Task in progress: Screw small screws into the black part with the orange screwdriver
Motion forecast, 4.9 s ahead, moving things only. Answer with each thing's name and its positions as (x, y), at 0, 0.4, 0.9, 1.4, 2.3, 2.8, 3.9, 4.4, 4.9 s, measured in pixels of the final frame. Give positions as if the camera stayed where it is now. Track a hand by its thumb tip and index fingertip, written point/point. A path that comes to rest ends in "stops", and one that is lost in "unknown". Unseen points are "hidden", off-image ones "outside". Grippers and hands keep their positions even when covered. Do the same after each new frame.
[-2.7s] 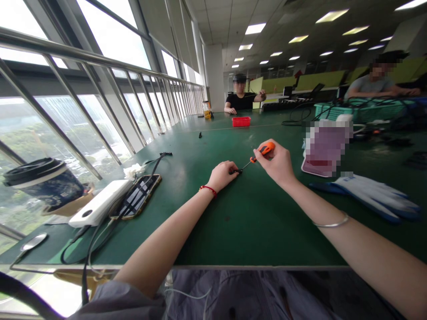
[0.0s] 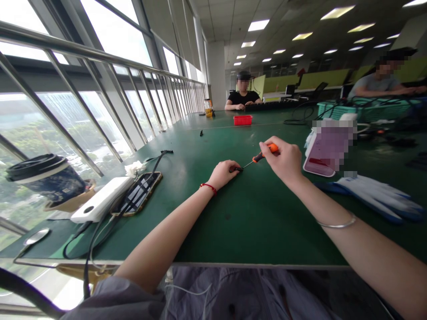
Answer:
right hand: (262, 145)/(264, 152) (264, 143)/(265, 152) (263, 148)/(260, 148) (262, 149)/(263, 143) (259, 146)/(263, 153) (258, 148)/(260, 153) (255, 150)/(259, 150) (254, 151)/(257, 152) (253, 153)/(256, 153)

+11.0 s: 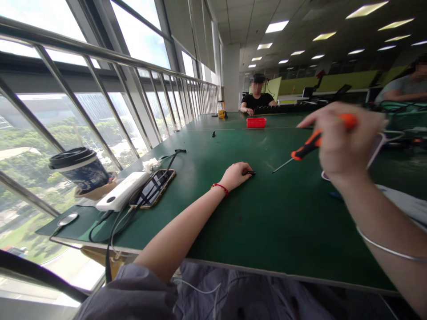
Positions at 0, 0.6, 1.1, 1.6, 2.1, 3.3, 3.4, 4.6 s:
orange and black screwdriver: (307, 148) (268, 161) (266, 163) (266, 164) (263, 157) stops
right hand: (298, 115)/(288, 132) (270, 148)/(274, 159) (268, 151)/(271, 161) (267, 152)/(271, 162) (261, 156)/(263, 150) (262, 153)/(266, 148) (260, 151)/(265, 156) (261, 153)/(265, 148)

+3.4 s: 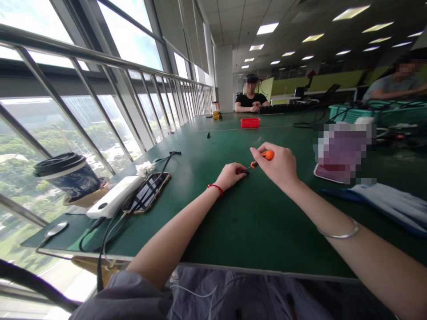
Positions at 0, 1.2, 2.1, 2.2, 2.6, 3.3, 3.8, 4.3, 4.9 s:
right hand: (253, 151)/(258, 156) (253, 153)/(258, 148) (253, 151)/(259, 148) (253, 151)/(258, 154) (251, 152)/(257, 155) (258, 152)/(260, 144) (261, 149)/(261, 150) (258, 148)/(262, 153) (258, 153)/(260, 145)

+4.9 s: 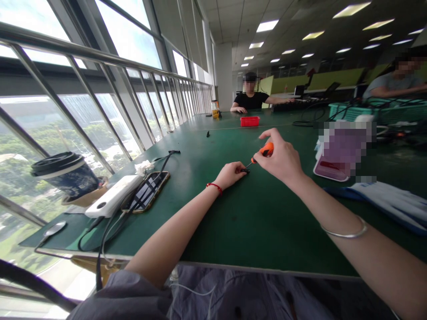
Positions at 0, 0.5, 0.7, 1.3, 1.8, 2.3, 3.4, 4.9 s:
right hand: (257, 151)/(260, 143) (254, 148)/(259, 152) (252, 151)/(258, 144) (254, 152)/(259, 155) (254, 154)/(257, 153) (254, 156)/(258, 145) (252, 156)/(255, 152) (254, 157)/(258, 149)

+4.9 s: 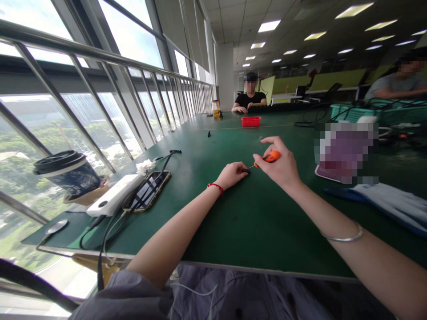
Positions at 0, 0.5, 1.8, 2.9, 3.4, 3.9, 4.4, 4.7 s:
orange and black screwdriver: (261, 163) (272, 160) (271, 158) stops
right hand: (256, 157)/(259, 150) (272, 152)/(271, 159) (279, 141)/(278, 151) (275, 143)/(275, 151) (275, 145)/(275, 150) (273, 147)/(274, 145) (271, 145)/(274, 151) (271, 146)/(274, 149)

